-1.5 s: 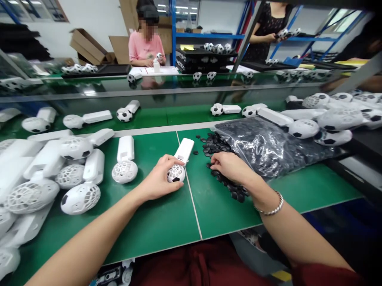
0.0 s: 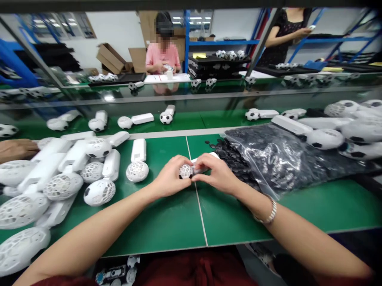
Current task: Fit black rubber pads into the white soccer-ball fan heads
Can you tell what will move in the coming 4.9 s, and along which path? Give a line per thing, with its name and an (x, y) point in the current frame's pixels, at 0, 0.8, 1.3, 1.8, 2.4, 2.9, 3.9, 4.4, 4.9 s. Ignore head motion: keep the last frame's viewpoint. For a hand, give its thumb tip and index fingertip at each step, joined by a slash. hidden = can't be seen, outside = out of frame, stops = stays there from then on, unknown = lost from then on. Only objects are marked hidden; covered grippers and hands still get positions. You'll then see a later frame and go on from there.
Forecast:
white soccer-ball fan: (190, 169) (245, 125) stops
white soccer-ball fan: (133, 121) (150, 118) (156, 144) (149, 161) stops
white soccer-ball fan: (98, 122) (98, 122) (98, 122) (131, 117) (182, 173) (194, 182) (191, 173) stops
black rubber pad: hidden hidden hidden hidden hidden hidden (201, 177) (200, 181) (196, 183)
left hand: (190, 177)/(193, 165) (155, 110)/(153, 107) (165, 150)/(159, 140) (141, 122)/(140, 117) (193, 191)/(194, 171) (198, 195)/(191, 178) (192, 185)/(193, 159) (192, 183)/(193, 160) (196, 185)/(194, 163)
right hand: (192, 177)/(197, 170) (218, 165)/(216, 156) (216, 165)/(215, 159) (219, 163)/(216, 165) (226, 159)/(221, 155) (224, 163)/(219, 160) (202, 178)/(201, 176) (203, 180)/(201, 179) (197, 184)/(201, 183)

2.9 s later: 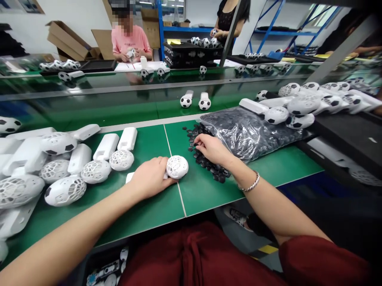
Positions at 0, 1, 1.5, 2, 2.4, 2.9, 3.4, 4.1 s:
white soccer-ball fan: (173, 168) (169, 160) (168, 159) (168, 160) (178, 170) (176, 165) (172, 161) (172, 163)
black rubber pad: hidden (176, 160) (174, 164) (172, 166) (181, 178) (173, 171) hidden hidden
left hand: (176, 178)/(169, 164) (170, 169)/(169, 145) (169, 167)/(169, 146) (173, 168)/(170, 149) (176, 178)/(180, 158) (165, 166)/(179, 152) (182, 175)/(177, 151) (179, 175)/(178, 154)
right hand: (198, 146)/(194, 144) (176, 160)/(176, 159) (177, 162)/(176, 161) (173, 167)/(177, 166) (191, 140)/(192, 141) (191, 147)/(187, 146) (181, 168)/(178, 169) (176, 174)/(177, 156)

